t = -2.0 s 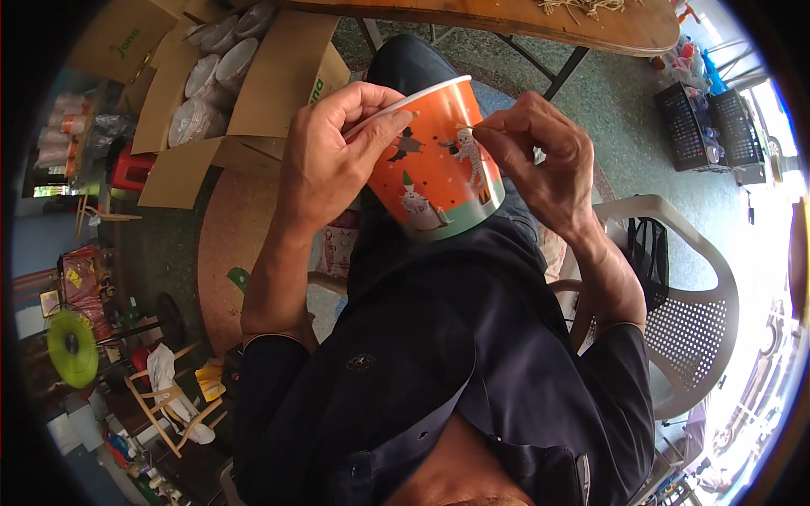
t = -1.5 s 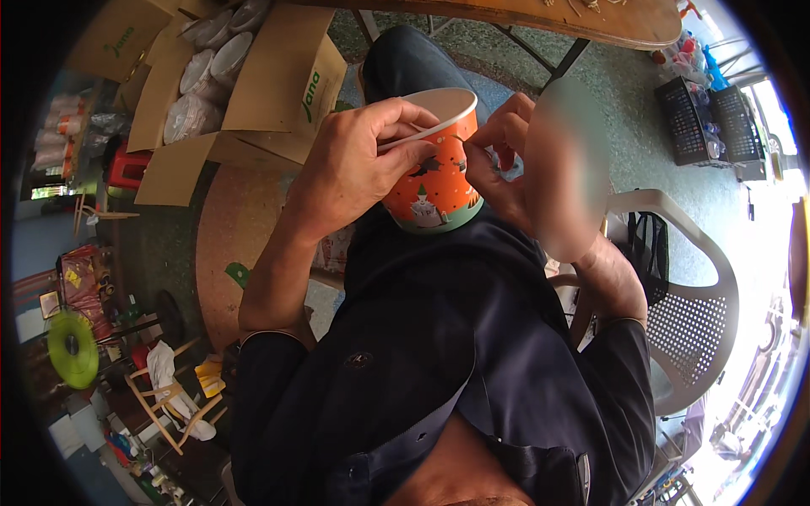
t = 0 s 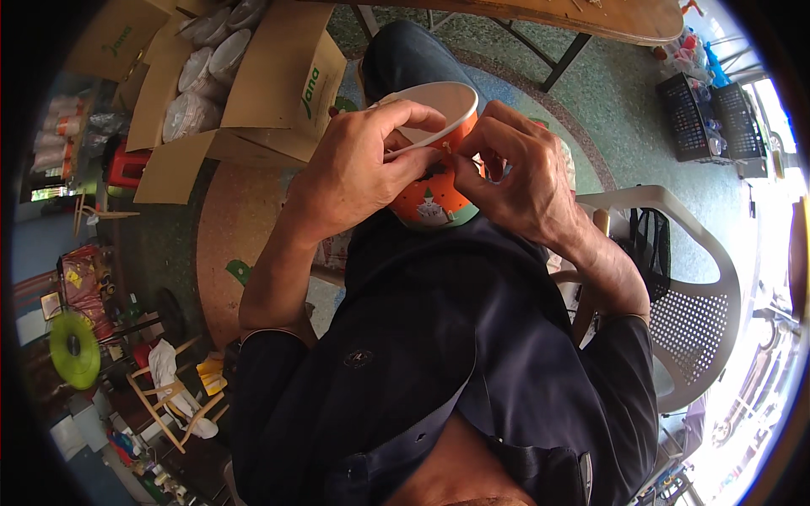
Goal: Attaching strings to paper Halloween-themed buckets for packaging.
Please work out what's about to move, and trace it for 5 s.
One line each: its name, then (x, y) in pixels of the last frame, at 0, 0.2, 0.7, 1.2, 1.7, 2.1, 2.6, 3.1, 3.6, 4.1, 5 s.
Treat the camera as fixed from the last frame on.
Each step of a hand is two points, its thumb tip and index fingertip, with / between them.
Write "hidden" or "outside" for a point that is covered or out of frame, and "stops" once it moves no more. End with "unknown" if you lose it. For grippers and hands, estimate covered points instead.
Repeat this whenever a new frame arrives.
orange Halloween paper bucket: (430, 164) (431, 165) (430, 165) (426, 164) (422, 164) (425, 166) (426, 166) (429, 166) (426, 166) (424, 162) (450, 176)
piece of twine: hidden hidden hidden hidden hidden (423, 127) (442, 118) (445, 122) (446, 128) (424, 123) (483, 118)
left hand: (432, 149)/(441, 118) (434, 153)/(446, 122) (423, 140)/(443, 126) (436, 141)/(449, 138) (432, 132)/(445, 118) (423, 115)/(433, 100) (444, 107)/(451, 87) (450, 138)/(448, 119) (448, 141)/(452, 117) (419, 112)/(421, 89) (467, 126)/(471, 85)
right hand: (469, 164)/(475, 154) (469, 164)/(470, 151) (467, 161)/(467, 149) (457, 161)/(465, 157) (473, 160)/(479, 144) (459, 139)/(456, 117) (454, 140)/(443, 139) (461, 128)/(449, 135) (464, 125)/(455, 140) (467, 129)/(456, 142) (463, 158)/(464, 147)

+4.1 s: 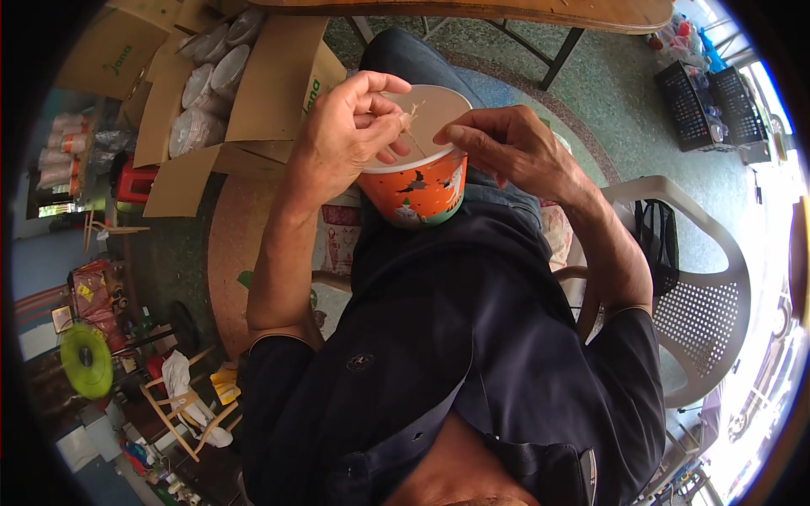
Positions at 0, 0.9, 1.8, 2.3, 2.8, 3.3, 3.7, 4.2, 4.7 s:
orange Halloween paper bucket: (415, 164) (439, 176) (427, 172) (428, 170) (428, 173) (426, 172) (430, 170) (450, 159) (442, 135)
piece of twine: (413, 126) (466, 117) (448, 123) (435, 127) (456, 113) (454, 109) (442, 125) (483, 136) (453, 135)
left hand: (407, 116)/(409, 94) (451, 125)/(452, 86) (446, 147)/(445, 127) (436, 118)/(436, 118) (453, 101)/(457, 101) (458, 134)/(451, 130) (444, 106)/(454, 110) (468, 148)/(461, 159) (438, 139)/(434, 152)
right hand: (453, 128)/(446, 143) (450, 157)/(452, 147) (457, 132)/(447, 132) (451, 146)/(446, 141) (442, 151)/(437, 149) (444, 147)/(438, 144) (467, 146)/(463, 142) (515, 108)/(509, 98) (481, 92)/(485, 75)

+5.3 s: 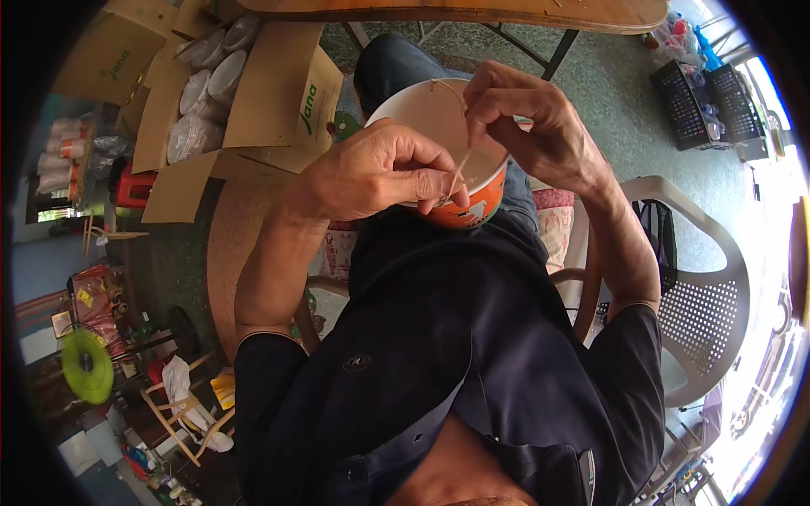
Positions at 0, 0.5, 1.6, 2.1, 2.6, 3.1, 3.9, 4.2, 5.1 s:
orange Halloween paper bucket: (443, 154) (446, 155) (444, 155) (438, 155) (442, 156) (439, 151) (432, 149) (435, 154) (441, 177)
piece of twine: (462, 164) (471, 142) (479, 148) (476, 154) (468, 150) (466, 135) (475, 123) (479, 145) (484, 154)
left hand: (458, 182)/(454, 202) (461, 181)/(455, 202) (466, 175)/(460, 194) (466, 195)/(458, 160) (440, 144)/(433, 124) (443, 171)/(441, 113) (456, 160)/(460, 137) (440, 172)/(441, 145) (441, 150)/(449, 116)
right hand: (483, 124)/(479, 133) (507, 148)/(465, 107) (486, 178)/(483, 166) (496, 168)/(498, 160) (480, 175)/(477, 167) (470, 169)/(471, 159) (475, 166)/(475, 158) (489, 161)/(486, 155) (496, 178)/(490, 173)

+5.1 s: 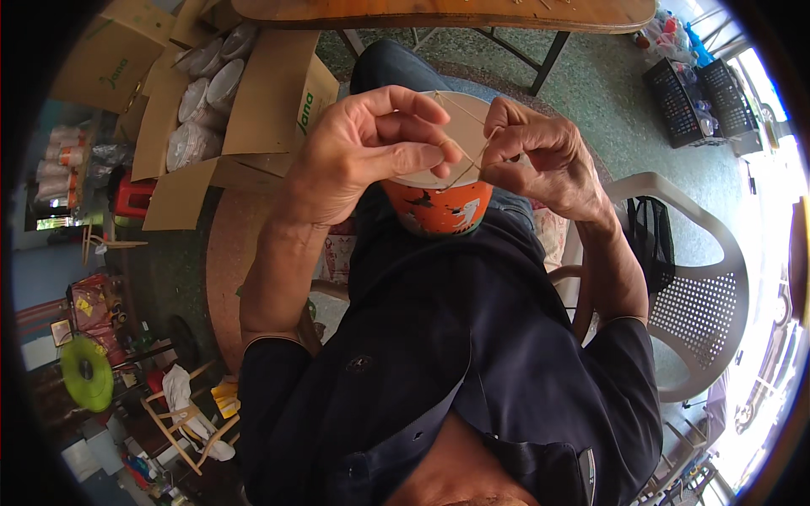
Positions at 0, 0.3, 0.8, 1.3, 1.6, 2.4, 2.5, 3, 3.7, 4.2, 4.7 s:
orange Halloween paper bucket: (438, 175) (444, 173) (448, 168) stops
piece of twine: (478, 152) (480, 148) (474, 125) (462, 132) (465, 149) (468, 150) (471, 147) (463, 162) (461, 160) stops
left hand: (438, 148)/(444, 116) (458, 158)/(462, 119) (473, 164)/(474, 132) (449, 141)/(455, 138) unknown
right hand: (490, 174)/(485, 170) (485, 169)/(481, 162) (489, 157)/(481, 154) (487, 149)/(475, 138) (475, 162)/(469, 148) (470, 173)/(470, 170) (470, 176)/(470, 172) (471, 171)/(474, 168) (474, 170)/(474, 161) (486, 168)/(470, 153) (474, 165)/(470, 155)

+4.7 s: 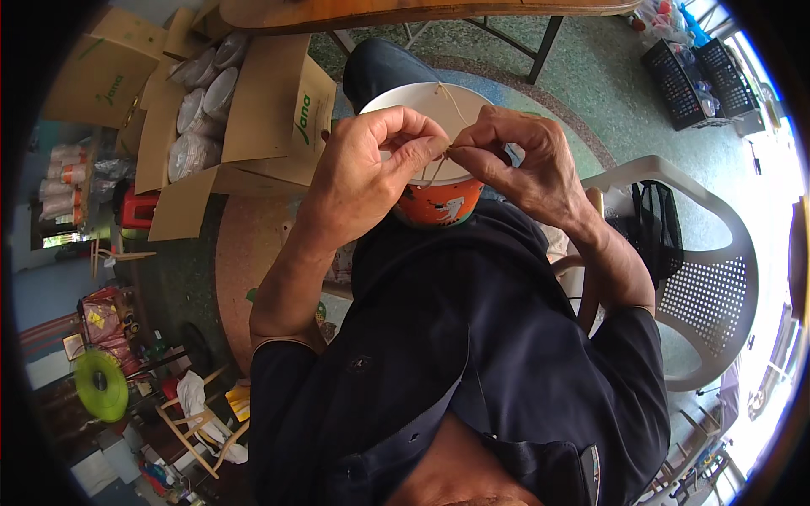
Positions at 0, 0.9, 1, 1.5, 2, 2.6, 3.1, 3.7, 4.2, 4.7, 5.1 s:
orange Halloween paper bucket: (433, 157) (430, 157) (431, 157) (441, 154) (427, 139) outside hidden hidden hidden hidden hidden
piece of twine: (448, 149) (455, 152) (459, 152) (477, 143) (523, 77) hidden hidden hidden hidden hidden hidden
left hand: (442, 140)/(439, 139) (420, 172)/(441, 153) (430, 167)/(446, 148) (450, 171)/(440, 170) (363, 65)/(363, 68) (308, 19)/(306, 18) (400, 19)/(390, 4) (414, 19)/outside (399, 24)/(386, 9) outside outside
right hand: (462, 158)/(458, 148) (483, 146)/(478, 138) (486, 142)/(481, 134) (507, 123)/(503, 116) (546, 84)/(549, 97) outside unknown

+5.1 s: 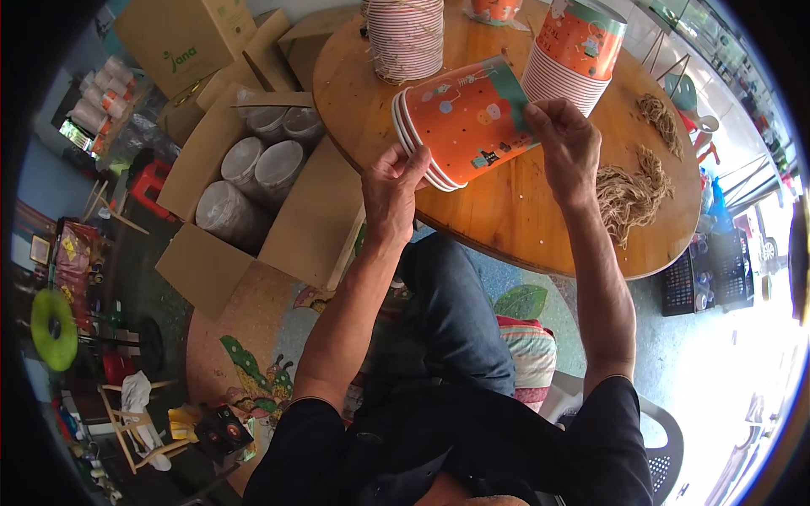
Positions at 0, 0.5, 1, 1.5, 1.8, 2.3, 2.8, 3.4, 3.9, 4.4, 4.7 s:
orange Halloween paper bucket: (468, 120) (551, 112) (518, 226) (476, 268) (467, 338) (470, 353) (463, 355) (459, 351) (461, 354) (459, 392) (463, 386)
short stack of orange buckets: (415, 149) (452, 127) (421, 101) (452, 119) stops
piece of twine: hidden hidden hidden hidden hidden (610, 235) (587, 326) (527, 373) (468, 410) (481, 434) (490, 407)
left hand: (424, 144)/(430, 151) (441, 144)/(444, 148) (387, 136)/(379, 130) (469, 329)/(465, 311) (468, 389)/(480, 375) (467, 421)/(476, 412) (465, 401)/(500, 401) (467, 417)/(475, 402) (463, 408)/(460, 402) (465, 394)/(465, 389) (459, 396)/(473, 372)
right hand: (527, 108)/(526, 111) (636, 119)/(629, 118) (612, 232)/(595, 233) (547, 288)/(533, 294) (607, 254)/(612, 249) (608, 245)/(613, 247) (521, 376)/(527, 372) (475, 417)/(487, 408) (480, 412)/(479, 394) (475, 408)/(473, 390) (501, 398)/(495, 389)

